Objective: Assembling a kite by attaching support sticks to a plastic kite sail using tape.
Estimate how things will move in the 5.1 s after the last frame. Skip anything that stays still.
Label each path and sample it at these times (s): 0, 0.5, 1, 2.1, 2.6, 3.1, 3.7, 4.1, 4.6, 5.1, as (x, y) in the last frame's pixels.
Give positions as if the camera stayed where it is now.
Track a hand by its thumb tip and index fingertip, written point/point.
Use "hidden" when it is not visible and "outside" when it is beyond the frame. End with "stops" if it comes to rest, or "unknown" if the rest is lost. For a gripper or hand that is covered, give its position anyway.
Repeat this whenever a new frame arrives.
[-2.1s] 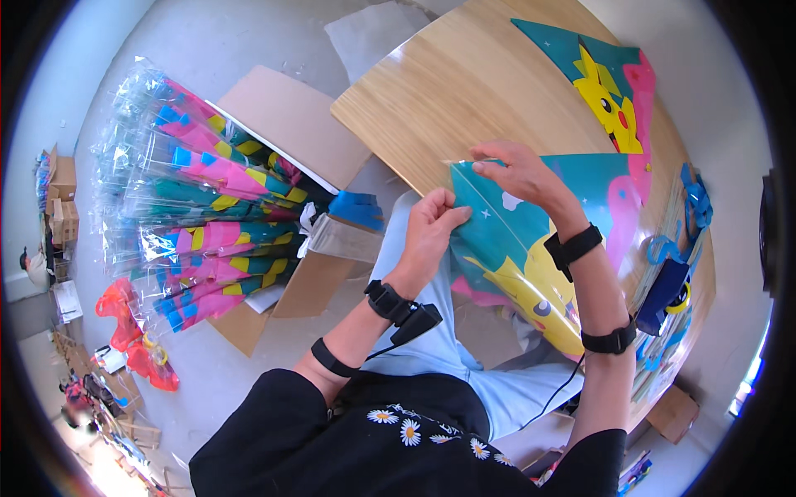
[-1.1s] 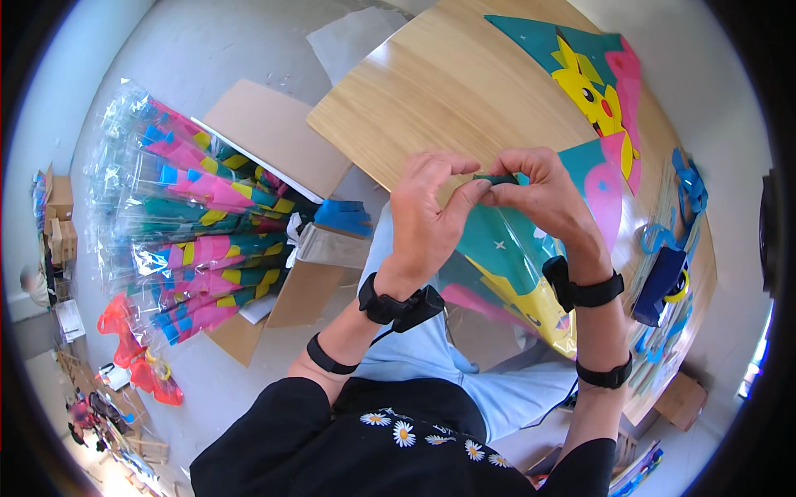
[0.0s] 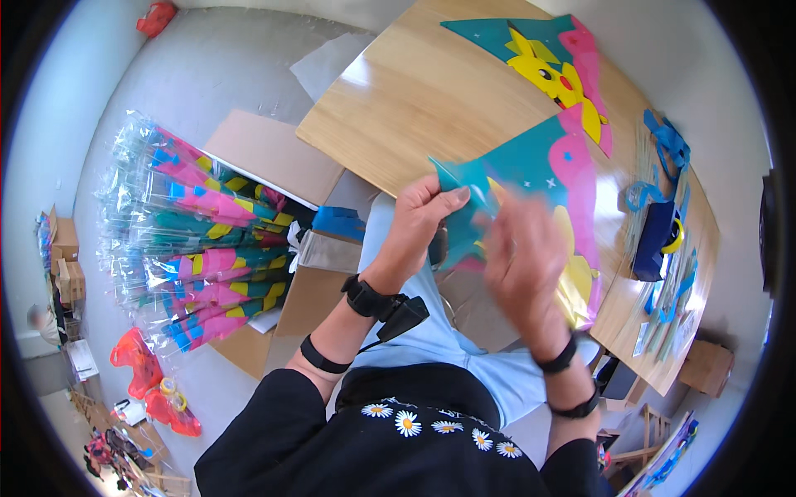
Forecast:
Pikachu plastic kite sail: (547, 199) (597, 240) (678, 335) (507, 250) (503, 249) (503, 249) (503, 249) (503, 249) (503, 249) (485, 241)
piece of clear tape: hidden hidden hidden hidden hidden hidden hidden (647, 277) (623, 297) (638, 278)
left hand: (465, 194)/(472, 192) (524, 221)/(528, 192) (574, 100)/(600, 73) (479, 206)/(512, 168) (480, 246)/(520, 205) (476, 241)/(517, 201) (476, 242)/(517, 202) (477, 244)/(517, 202) (522, 200)/(543, 178) (537, 138)/(534, 133)
right hand: (484, 223)/(496, 197) (564, 302)/(574, 306) unknown

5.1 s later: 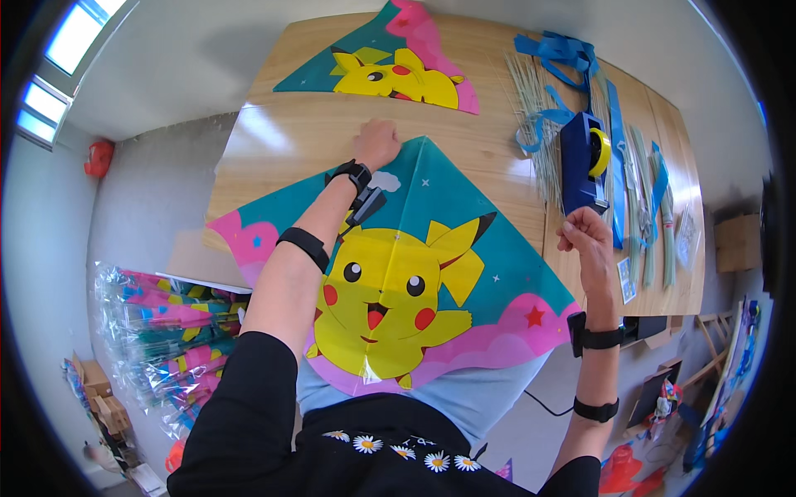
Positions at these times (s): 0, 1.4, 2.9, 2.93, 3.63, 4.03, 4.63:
piece of clear tape: (563, 221) (471, 124) (487, 122) (484, 125) (478, 140) stops
left hand: (394, 143)/(389, 139) (465, 167)/(474, 148) (474, 155)/(467, 149) (475, 157)/(468, 151) (477, 160)/(467, 153) (473, 146)/(474, 129) (467, 137)/(473, 121)
right hand: (568, 223)/(569, 226) (497, 122)/(492, 126) (489, 117)/(497, 117) (489, 107)/(500, 107) (490, 142)/(493, 137) (488, 149)/(498, 146) (479, 146)/(485, 148)

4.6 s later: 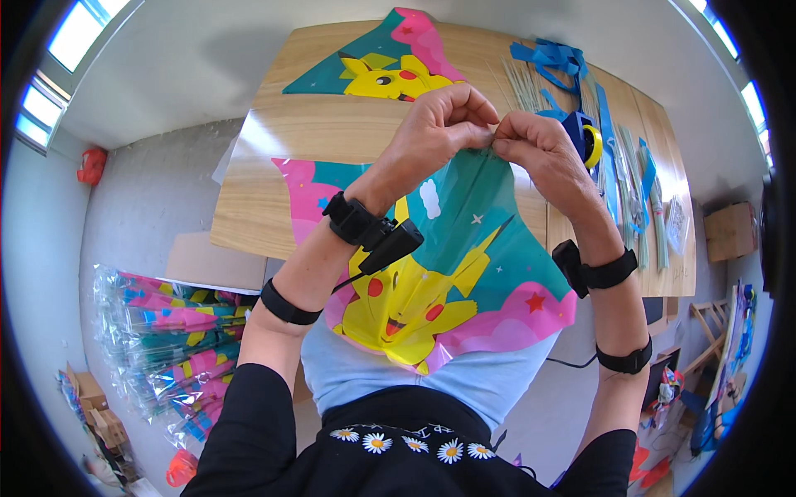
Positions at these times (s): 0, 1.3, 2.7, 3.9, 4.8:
Pikachu plastic kite sail: (425, 258) (415, 248) (346, 233) (348, 188) (343, 194)
left hand: (487, 137)/(493, 122) (497, 266)/(506, 215) (268, 224)/(263, 200) (240, 210)/(250, 198) (329, 256)/(310, 213)
right hand: (497, 146)/(501, 148) (519, 226)/(510, 230) (444, 239)/(457, 221) (438, 233)/(451, 201) (429, 238)/(444, 202)

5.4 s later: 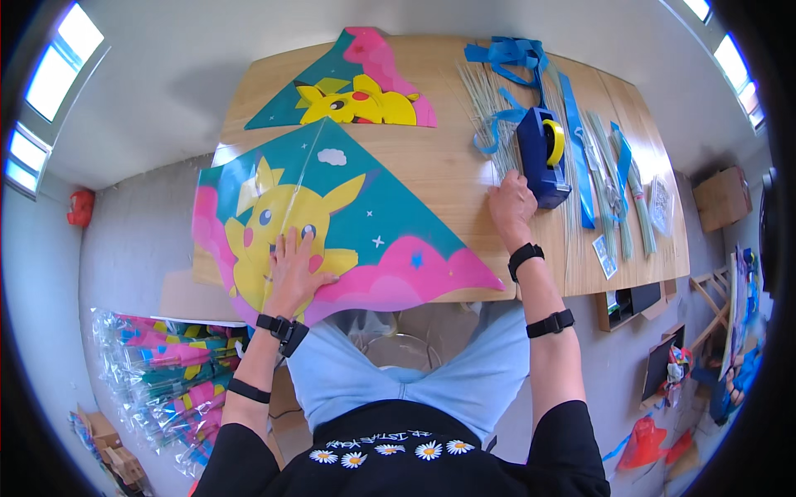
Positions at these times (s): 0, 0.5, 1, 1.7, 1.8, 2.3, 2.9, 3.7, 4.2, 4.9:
thin white support stick: hidden hidden hidden (493, 147) (491, 158) (420, 206) (410, 213) (406, 214) (416, 202) (435, 240)
blue ribbon strip: (498, 122) (496, 120) (578, 122) (595, 171) stops
left hand: (332, 279)/(308, 232) (331, 284)/(305, 237) (329, 285)/(303, 237) (333, 283)/(307, 237) (332, 280)/(307, 234) (333, 275)/(309, 230) (350, 232)/(345, 212) (389, 199)/(390, 194) (388, 196)/(391, 194) (401, 230)/(395, 229)
right hand: (495, 188)/(509, 181) (484, 151)/(486, 145) (627, 141)/(632, 145) (510, 184)/(510, 183) (505, 201)/(506, 197) (462, 258)/(459, 256) (486, 272)/(490, 267) (490, 282)/(493, 276) (491, 283)/(494, 276) (495, 275)/(500, 258)

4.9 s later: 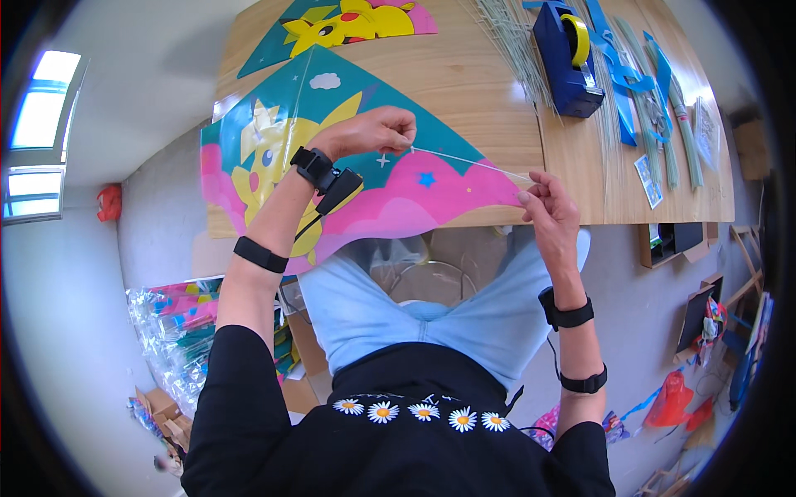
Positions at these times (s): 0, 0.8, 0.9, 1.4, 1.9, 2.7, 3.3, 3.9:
thin white support stick: (448, 157) (433, 138) (433, 137) (438, 136) (443, 137) (439, 130) (429, 124) (432, 123)
left hand: (408, 148)/(402, 147) (417, 131)/(419, 123) (416, 132)/(419, 125) (418, 128)/(420, 120) (427, 127)/(428, 125) (426, 119)/(430, 119) (409, 115)/(410, 110) (420, 116)/(416, 108)
right hand: (522, 196)/(528, 176) (507, 196)/(508, 194) (506, 194)/(507, 193) (516, 201)/(524, 200) (447, 247)/(448, 207) (454, 244)/(449, 206) (473, 225)/(499, 176) unknown

